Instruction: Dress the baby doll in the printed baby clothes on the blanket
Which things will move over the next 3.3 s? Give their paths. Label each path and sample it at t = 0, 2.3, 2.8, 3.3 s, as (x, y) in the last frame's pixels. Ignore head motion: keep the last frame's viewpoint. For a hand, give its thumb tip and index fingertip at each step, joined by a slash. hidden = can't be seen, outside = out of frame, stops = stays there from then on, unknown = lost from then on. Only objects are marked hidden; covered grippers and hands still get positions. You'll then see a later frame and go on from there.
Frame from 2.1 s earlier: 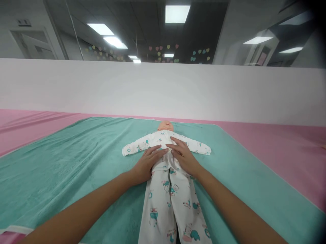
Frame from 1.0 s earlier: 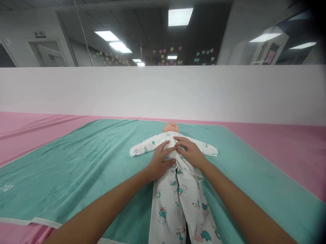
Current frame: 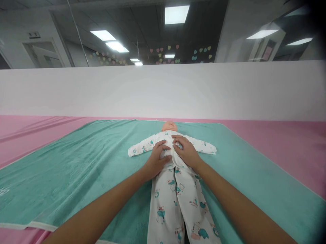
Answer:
left hand: (170, 156)/(171, 150) (128, 143)/(124, 137) (125, 147)/(125, 141) (146, 147)/(145, 139)
right hand: (176, 145)/(173, 145) (222, 143)/(223, 144) (223, 143)/(222, 142) (183, 151)/(180, 140)

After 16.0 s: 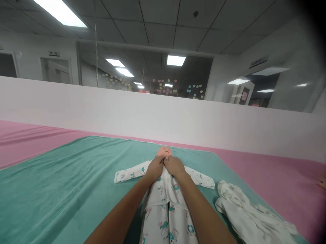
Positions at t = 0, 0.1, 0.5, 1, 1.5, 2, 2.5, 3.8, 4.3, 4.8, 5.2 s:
left hand: (163, 161)/(168, 157) (163, 161)/(170, 157) (163, 162)/(170, 155) (164, 163)/(172, 165) (165, 163)/(170, 165) (164, 164)/(169, 166) (166, 164)/(170, 169) (167, 183)/(172, 182) stops

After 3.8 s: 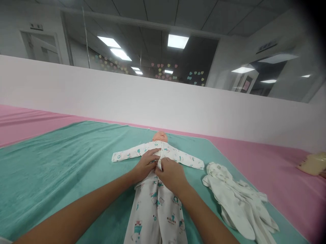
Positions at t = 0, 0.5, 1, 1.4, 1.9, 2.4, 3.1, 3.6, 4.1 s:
left hand: (159, 162)/(164, 162) (159, 161)/(161, 163) (160, 161)/(161, 163) (160, 161)/(163, 162) (160, 160)/(162, 164) (157, 157)/(158, 161) (124, 148)/(124, 150) (131, 154)/(127, 157) (130, 158)/(130, 152)
right hand: (159, 168)/(164, 170) (159, 166)/(163, 168) (162, 167)/(164, 173) (164, 163)/(164, 170) (166, 161)/(166, 167) (170, 158)/(172, 164) (203, 163)/(202, 167) (198, 162)/(202, 171) (192, 154)/(195, 165)

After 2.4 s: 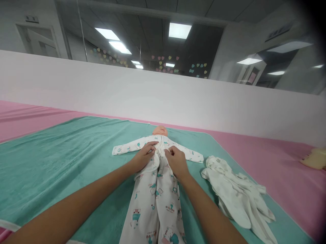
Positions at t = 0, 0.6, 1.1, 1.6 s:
left hand: (155, 150)/(156, 154) (123, 141)/(123, 144) (130, 147)/(126, 151) (129, 152)/(129, 145)
right hand: (169, 151)/(171, 157) (202, 157)/(201, 160) (197, 155)/(201, 164) (190, 147)/(194, 158)

